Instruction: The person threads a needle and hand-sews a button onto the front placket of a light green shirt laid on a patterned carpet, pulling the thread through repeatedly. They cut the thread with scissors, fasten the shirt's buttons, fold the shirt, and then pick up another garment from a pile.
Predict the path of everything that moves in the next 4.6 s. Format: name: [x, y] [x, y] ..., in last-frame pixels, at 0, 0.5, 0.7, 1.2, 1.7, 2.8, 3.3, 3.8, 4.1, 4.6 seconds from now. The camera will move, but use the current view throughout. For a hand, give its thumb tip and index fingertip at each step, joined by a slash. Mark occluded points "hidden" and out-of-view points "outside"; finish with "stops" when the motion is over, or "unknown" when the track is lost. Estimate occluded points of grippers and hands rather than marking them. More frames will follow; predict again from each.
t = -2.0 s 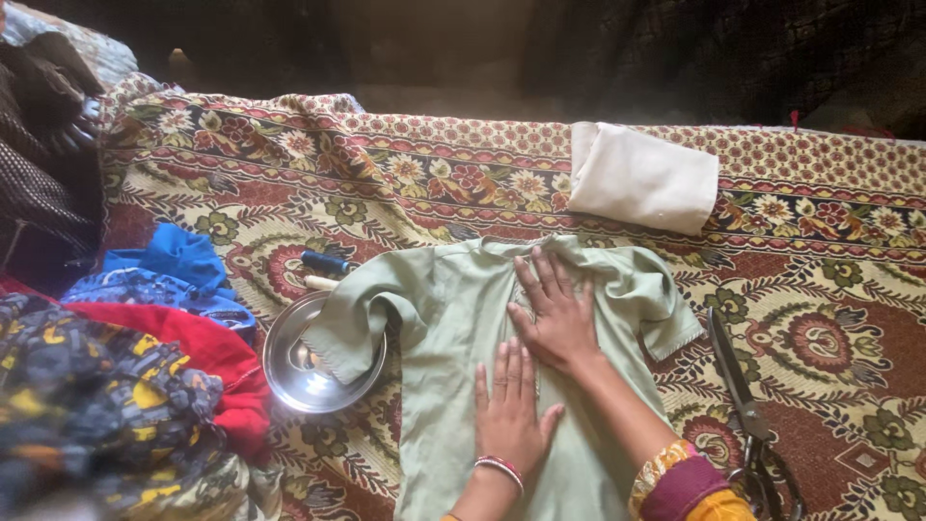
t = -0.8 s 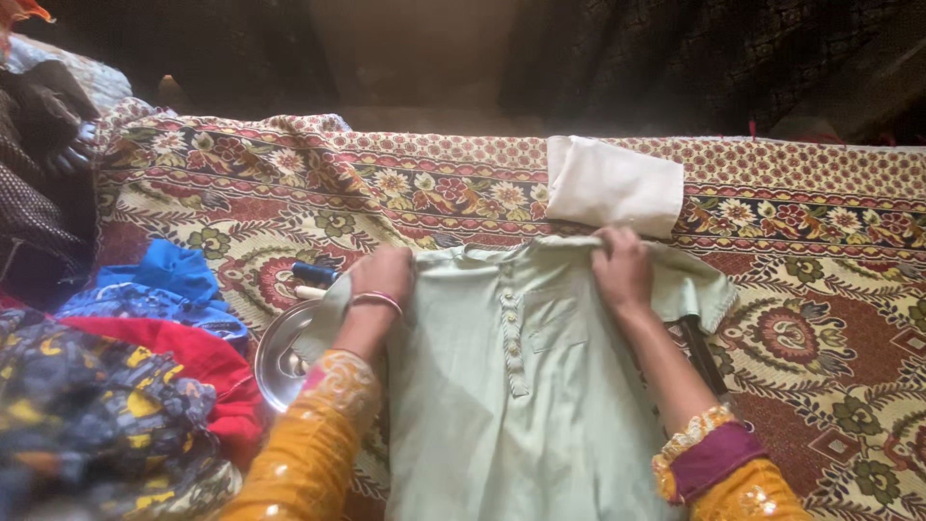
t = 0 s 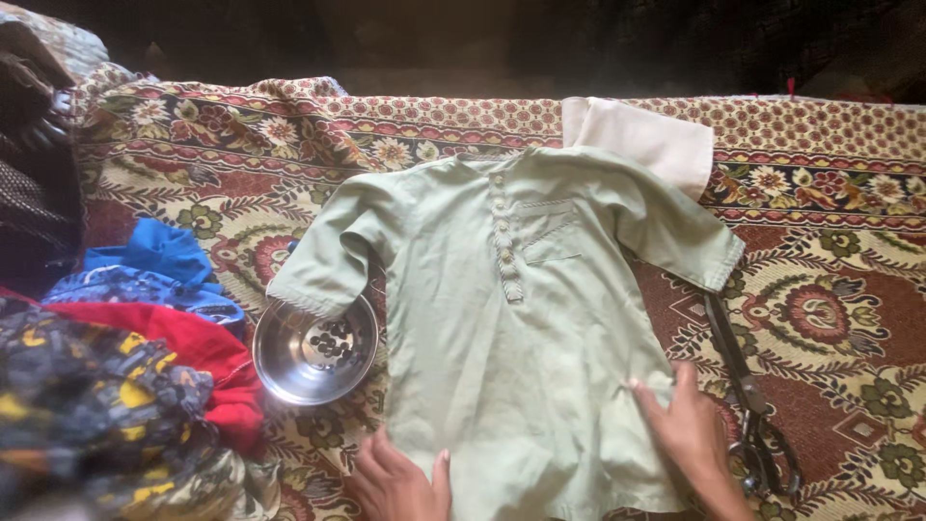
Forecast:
light green shirt: [518, 326] [522, 344] [526, 355] [528, 352] [515, 350] [516, 367] [515, 375] stops
left hand: [442, 454]/[378, 421] [423, 494]/[385, 457] [422, 519]/[383, 484] [287, 316]/[248, 316] [276, 287]/[273, 298] [431, 332]/[436, 321] [260, 259]/[268, 247] [294, 312]/[289, 299] [492, 394]/[494, 382] [674, 510]/[672, 479]
right hand: [637, 387]/[668, 376] [676, 447]/[679, 421] [668, 467]/[686, 454] [719, 261]/[750, 269] [618, 297]/[620, 303] [595, 361]/[589, 359] [582, 364]/[577, 359] [612, 358]/[608, 353] [674, 336]/[669, 328] [571, 240]/[579, 228]

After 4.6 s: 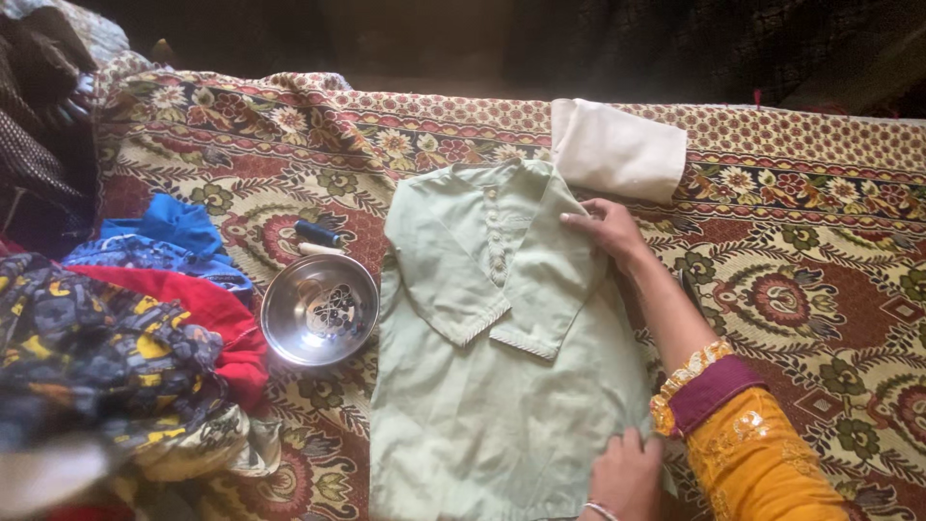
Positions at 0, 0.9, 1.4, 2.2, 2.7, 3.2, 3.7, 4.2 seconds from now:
light green shirt: [506, 344] [452, 350] [460, 296] [470, 287] [467, 305] [478, 330] [461, 279] [464, 311]
left hand: [658, 476]/[656, 447] [400, 505]/[382, 479] [454, 460]/[446, 434] [419, 428]/[373, 396] [383, 245]/[455, 254] [443, 292]/[418, 272] [373, 270]/[425, 272] [418, 336]/[403, 298]
right hand: [565, 221]/[573, 211] [451, 183]/[464, 171] [501, 136]/[508, 125] [516, 118]/[520, 110] [516, 273]/[489, 236] [482, 266]/[473, 232] [468, 345]/[453, 299] [456, 295]/[464, 265]

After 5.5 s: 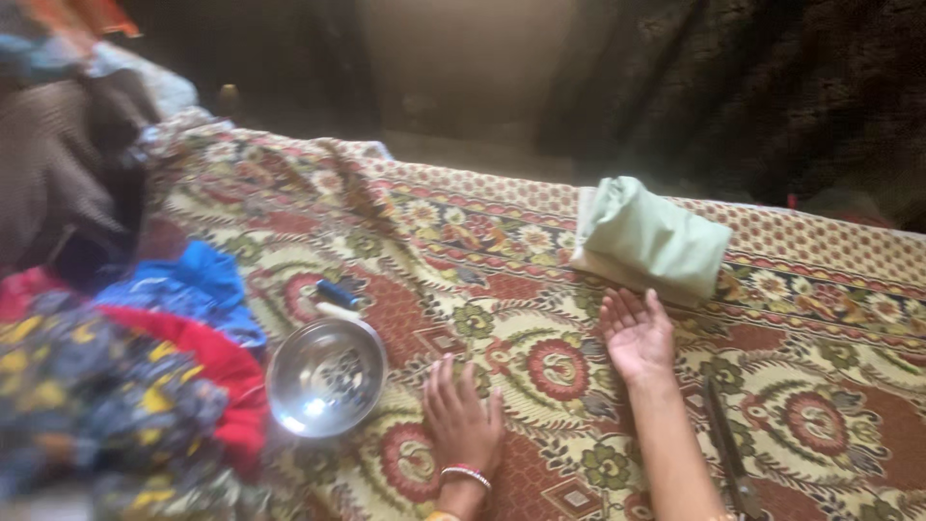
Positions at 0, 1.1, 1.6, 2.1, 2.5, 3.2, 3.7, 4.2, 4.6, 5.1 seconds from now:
cream and green printed shirt: [203, 495] [203, 495] [203, 495] [113, 492] outside outside [628, 481] [574, 412] [524, 361] [538, 372]
grey and yellow patterned garment: [94, 398] [94, 398] [94, 398] [181, 379] [100, 411] [149, 426] stops
left hand: [495, 389]/[466, 365] outside [46, 491]/outside outside outside outside/[442, 464] [566, 441]/[547, 362] [505, 288]/[499, 260] [464, 403]/[446, 393] [524, 520]/[493, 490]
right hand: [653, 289]/[625, 290] [252, 296]/[247, 339] [116, 397]/[140, 375] [171, 369]/[129, 339] outside [647, 407]/[619, 394] [800, 427]/[722, 390] [699, 287]/[659, 268] [622, 388]/[623, 380] [617, 466]/[622, 475]

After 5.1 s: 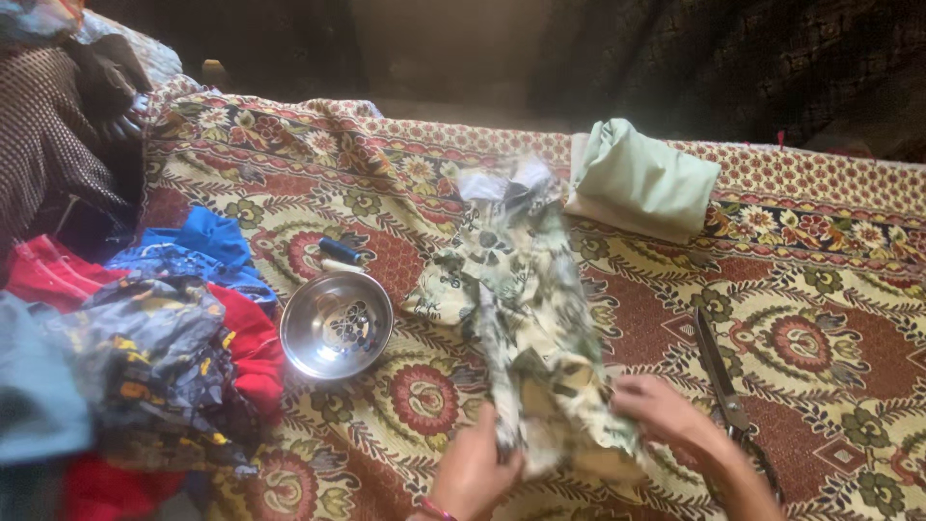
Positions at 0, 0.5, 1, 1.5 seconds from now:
cream and green printed shirt: [528, 318] [539, 342] [514, 343] [550, 318]
left hand: [519, 453]/[489, 429] [456, 289]/[438, 263] [410, 228]/[401, 230] [411, 215]/[381, 189]
right hand: [605, 403]/[610, 412] [508, 294]/[510, 287] [483, 296]/[503, 288] [774, 233]/[775, 219]

